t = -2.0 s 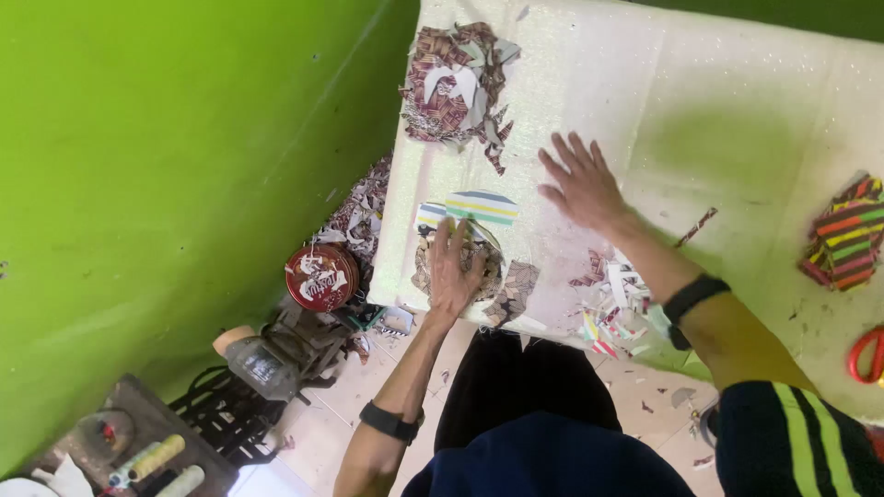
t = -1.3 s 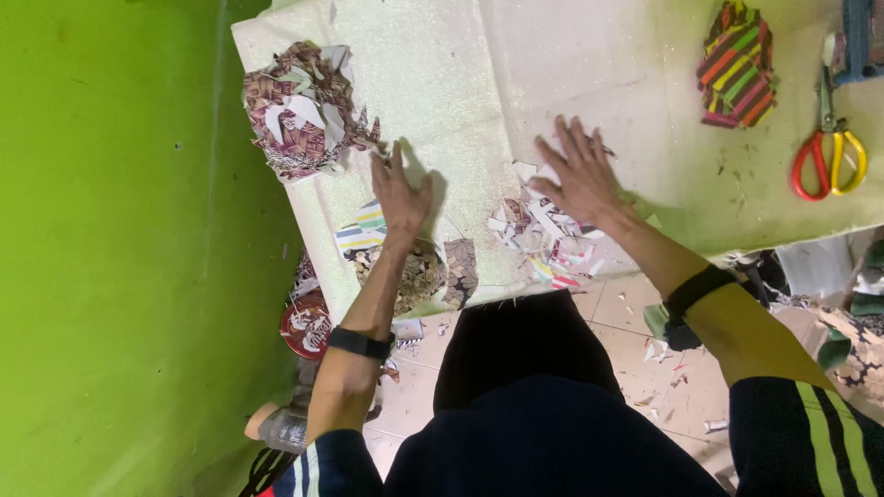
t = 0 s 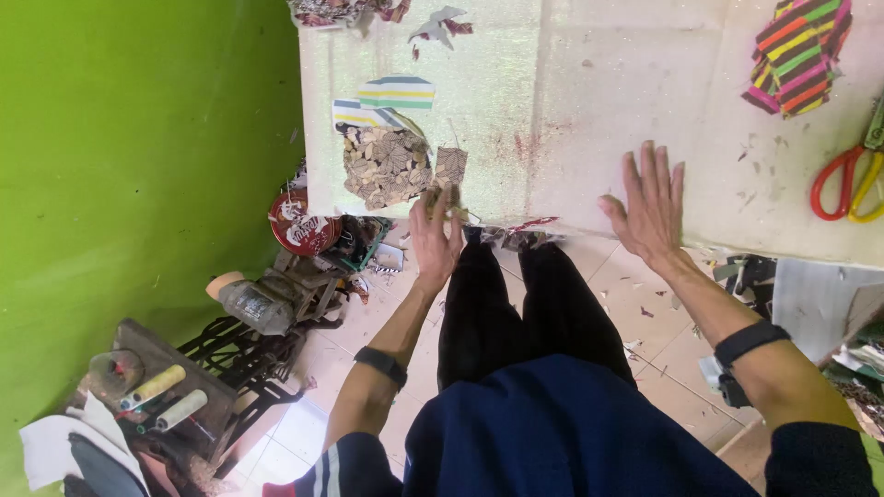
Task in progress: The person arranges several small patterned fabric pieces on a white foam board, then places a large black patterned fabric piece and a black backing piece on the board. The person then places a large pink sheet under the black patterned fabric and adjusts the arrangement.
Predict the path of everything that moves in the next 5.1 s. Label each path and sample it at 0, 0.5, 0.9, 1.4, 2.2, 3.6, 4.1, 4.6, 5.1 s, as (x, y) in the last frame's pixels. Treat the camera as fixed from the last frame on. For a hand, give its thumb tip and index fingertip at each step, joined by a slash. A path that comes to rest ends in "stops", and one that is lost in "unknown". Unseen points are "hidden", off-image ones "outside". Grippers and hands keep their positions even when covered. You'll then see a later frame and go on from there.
stack of beige floral fabric pieces: (385, 166) (385, 166) (385, 166) (416, 165) (343, 146) stops
white pastel-striped fabric pieces: (385, 102) (385, 102) (385, 102) (385, 102) (385, 102) (385, 102) (396, 101) (384, 122) (375, 100)
gray and maroon fabric scraps: (441, 26) (441, 26) (441, 26) (441, 26) outside outside hidden hidden hidden
left hand: (462, 215)/(453, 189) (445, 210)/(439, 180) (428, 208)/(428, 189) (412, 201)/(408, 157) (379, 172)/(361, 141) (371, 179)/(358, 150) (372, 156)/(362, 124) (395, 167)/(395, 145) (400, 171)/(394, 146)
right hand: (590, 212)/(614, 160) (491, 288)/(471, 254) (468, 213)/(453, 171) (452, 182)/(457, 170) (443, 49)/(430, 8) outside (433, 106)/(437, 69) (399, 125)/(417, 94) (387, 102)/(400, 85)

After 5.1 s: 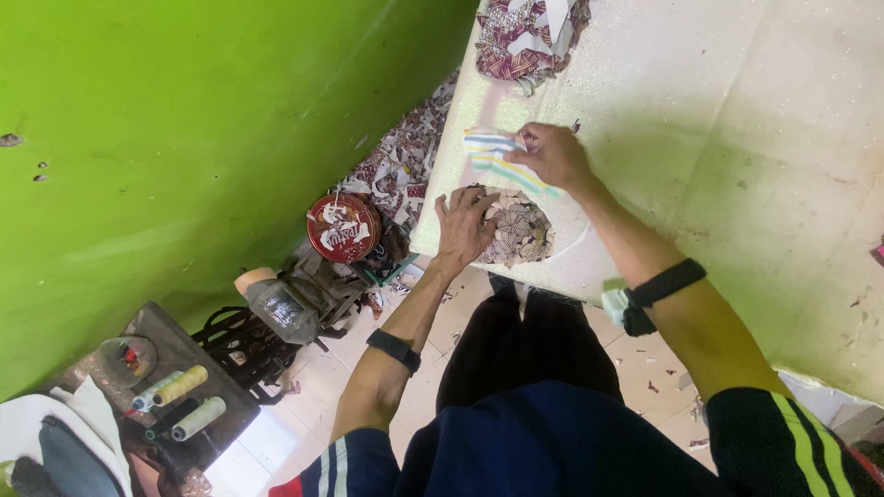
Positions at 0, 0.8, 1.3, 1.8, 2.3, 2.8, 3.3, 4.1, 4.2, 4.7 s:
stack of beige floral fabric pieces: (514, 228) (499, 213) (478, 182) (496, 155) (482, 153) (483, 148) (490, 160) (480, 144) (478, 148) (494, 148)
white pastel-striped fabric pieces: (503, 157) (512, 113) stops
left hand: (492, 223)/(496, 199) (484, 240)/(479, 174) (481, 222)/(454, 159) (503, 207)/(499, 161) (494, 224)/(498, 186) (475, 190)/(472, 153) (462, 151)/(464, 87) (456, 125)/(449, 90) (460, 150)/(455, 118) (465, 153)/(454, 113)
right hand: (505, 159)/(517, 146) (499, 235)/(519, 196) (483, 187)/(489, 158) (533, 112)/(538, 108) (480, 153)/(494, 123) (491, 130)/(500, 118) (484, 129)/(491, 118) (471, 109)/(468, 103) (473, 137)/(472, 125) (491, 121)/(506, 98)

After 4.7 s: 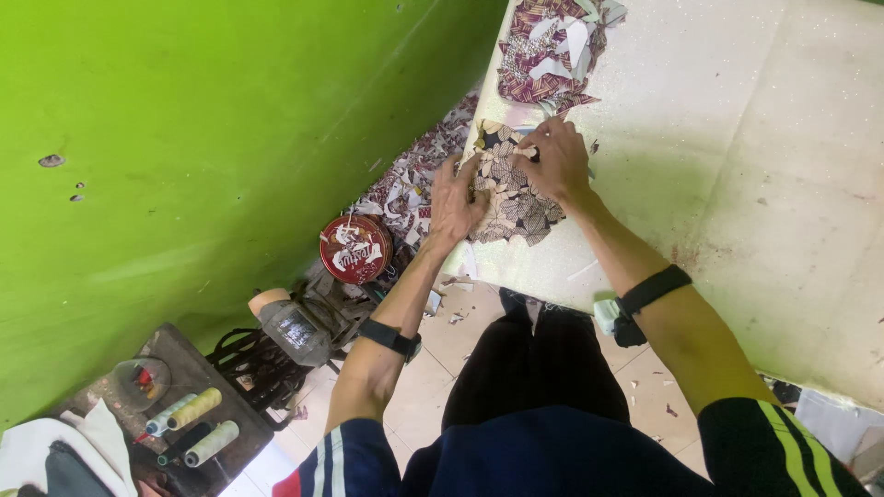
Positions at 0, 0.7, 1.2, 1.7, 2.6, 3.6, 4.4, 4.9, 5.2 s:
stack of beige floral fabric pieces: (512, 186) (510, 182) (507, 191) (494, 192) (531, 206) stops
stack of bright multicolor striped fabric pieces: hidden hidden hidden hidden outside outside (590, 276) (497, 274) (498, 270)
left hand: (484, 194)/(474, 155) (484, 157)/(483, 105) (490, 170)/(496, 95) (474, 213)/(470, 174) (749, 231)/(754, 196) outside (596, 282)/(584, 265) (491, 283)/(469, 267) (490, 286)/(485, 270)
right hand: (510, 162)/(525, 140) (518, 137)/(522, 130) (504, 154)/(492, 139) (516, 214)/(520, 185) outside outside (603, 289)/(599, 253) (518, 297)/(516, 265) (517, 289)/(520, 271)

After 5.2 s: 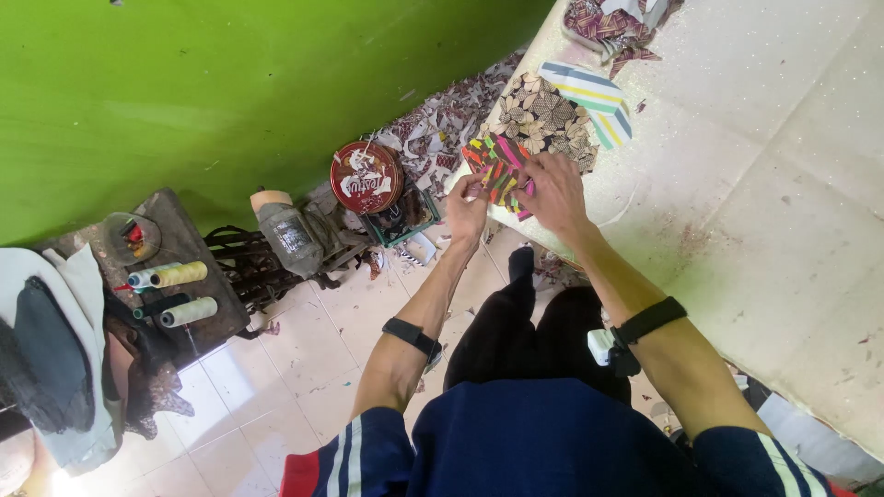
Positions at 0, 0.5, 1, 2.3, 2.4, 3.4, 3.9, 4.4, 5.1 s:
stack of bright multicolor striped fabric pieces: (500, 170) (498, 169) (506, 175) (525, 161) stops
bright multicolor striped fabric piece: hidden hidden (637, 192) (806, 305) (700, 307) (797, 167) outside (743, 144) outside
left hand: (485, 193)/(484, 176) (481, 198)/(491, 184) (495, 189)/(505, 173) (628, 238)/(628, 218) (646, 242)/(650, 221) (698, 192)/(697, 168) (730, 188)/(739, 158) (704, 188)/(702, 142) (710, 199)/(694, 130)
right hand: (514, 196)/(522, 176) (517, 199)/(513, 180) (641, 192)/(631, 182) (796, 330)/(793, 318) (702, 330)/(689, 325) (801, 200)/(792, 166) outside (763, 151)/(749, 148) outside

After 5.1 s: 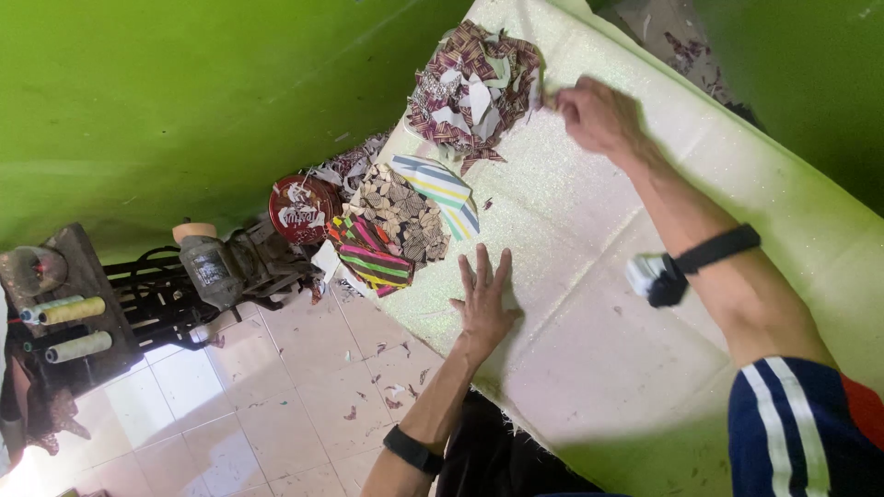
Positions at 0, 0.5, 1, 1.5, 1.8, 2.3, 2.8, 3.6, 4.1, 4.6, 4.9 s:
bright multicolor striped fabric piece: (551, 102) (479, 211) (394, 342) (516, 308) (411, 402) (689, 496) outside (773, 495) (771, 495) outside (740, 492)
scissors with red and yellow handles: outside outside outside outside outside outside outside (693, 433) (696, 460) (696, 460) (676, 443)
left hand: (520, 316)/(509, 248) (491, 313)/(490, 264) (370, 352)/(359, 332) (371, 358)/(362, 329) (439, 371)/(437, 338) (596, 461)/(600, 435) outside (649, 441)/(669, 402) (750, 451)/(790, 422) outside (672, 462)/(692, 424)
right hand: (567, 110)/(554, 112) (502, 232)/(488, 225) (400, 367)/(383, 357) (511, 353)/(502, 337) (413, 424)/(409, 406) outside outside outside outside outside outside

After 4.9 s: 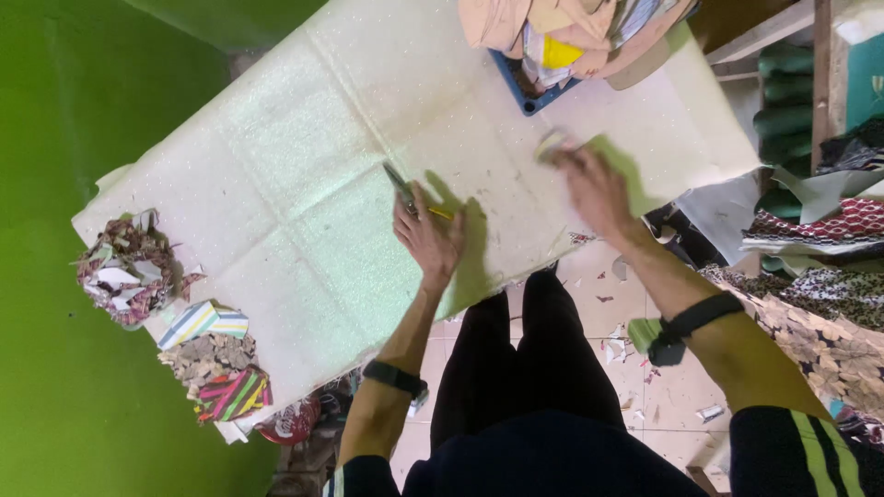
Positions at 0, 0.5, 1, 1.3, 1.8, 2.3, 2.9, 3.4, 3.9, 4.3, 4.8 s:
bright multicolor striped fabric piece: (555, 146) (501, 185) (557, 202) (552, 290) (582, 284) (478, 356) (319, 483) (211, 483) (211, 483) hidden hidden
scissors with red and yellow handles: (418, 206) (388, 234) (369, 255) (387, 249) (387, 249) (387, 249) (387, 249) (387, 249) hidden hidden hidden
left hand: (465, 209)/(413, 183) (417, 246)/(394, 214) (431, 256)/(401, 227) (517, 261)/(501, 219) (547, 294)/(523, 270) (456, 371)/(450, 358) outside outside outside outside outside
right hand: (572, 179)/(554, 157) (517, 209)/(502, 195) (586, 223)/(566, 203) (586, 299)/(560, 295) (598, 292)/(590, 289) (493, 407)/(494, 396) outside outside/(221, 452) outside outside outside

